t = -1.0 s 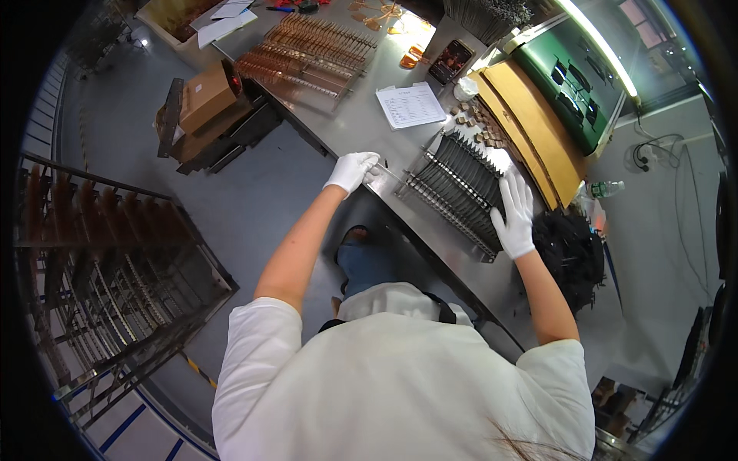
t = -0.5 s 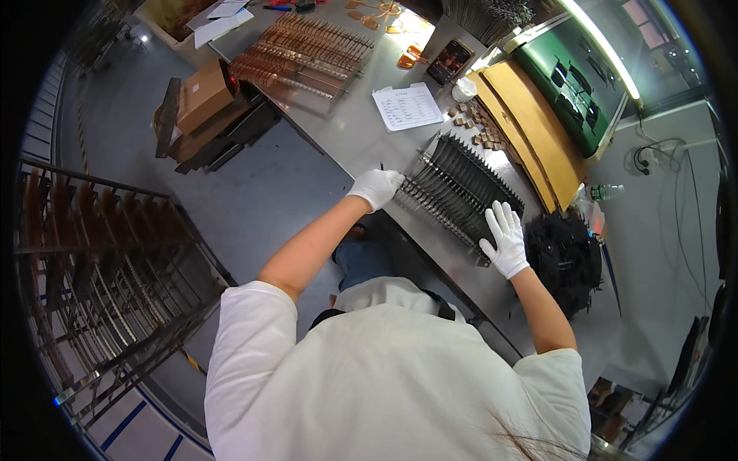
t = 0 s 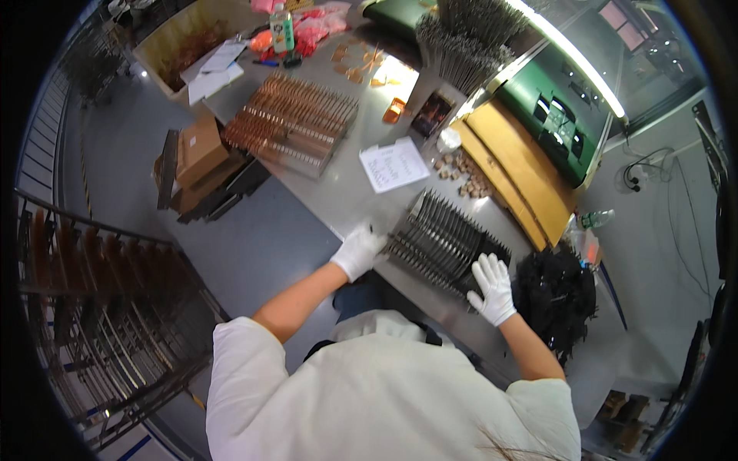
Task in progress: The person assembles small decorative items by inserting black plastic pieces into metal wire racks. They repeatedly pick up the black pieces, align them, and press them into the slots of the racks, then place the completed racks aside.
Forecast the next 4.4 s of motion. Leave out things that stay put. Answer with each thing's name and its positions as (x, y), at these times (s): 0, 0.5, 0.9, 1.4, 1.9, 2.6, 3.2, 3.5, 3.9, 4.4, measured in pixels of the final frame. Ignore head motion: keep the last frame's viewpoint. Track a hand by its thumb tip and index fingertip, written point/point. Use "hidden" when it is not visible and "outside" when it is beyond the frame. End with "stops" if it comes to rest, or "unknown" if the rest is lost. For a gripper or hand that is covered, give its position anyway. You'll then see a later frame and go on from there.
thin metal rod: hidden hidden hidden (428, 27) outside (366, 220) (367, 219) (357, 214) (353, 216) (394, 233)
left hand: (385, 256)/(385, 240) (379, 251)/(374, 251) (429, 76)/(429, 70) (420, 36)/(421, 33) outside (338, 199)/(339, 200) (341, 199)/(341, 199) (345, 201)/(345, 201) (359, 206)/(364, 209) (365, 208)/(364, 216)
right hand: (470, 295)/(476, 263) (465, 298)/(472, 267) (466, 276)/(471, 244) (435, 231)/(431, 200) (424, 234)/(420, 201) (428, 255)/(411, 223) (418, 258)/(402, 230) (417, 258)/(400, 230) (416, 257)/(400, 230) (469, 242)/(470, 212)

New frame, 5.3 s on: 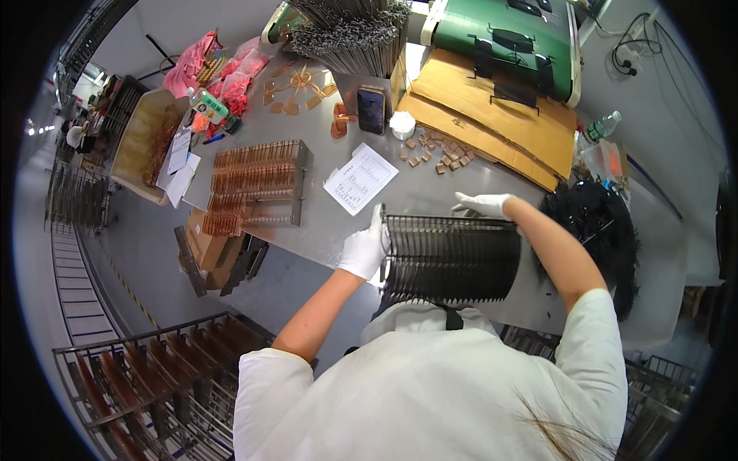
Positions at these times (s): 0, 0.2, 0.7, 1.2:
metal rack filled with black plastic pieces: (450, 258) (454, 255) (462, 245) (463, 249)
small brown block: hidden hidden (409, 149) (447, 230)
left hand: (382, 236)/(374, 208) (377, 259)/(382, 212) (403, 161)/(407, 158) (439, 235)/(449, 231)
right hand: (454, 198)/(454, 212) (454, 246)/(456, 247) (486, 262)/(484, 266) (475, 269)/(499, 252)

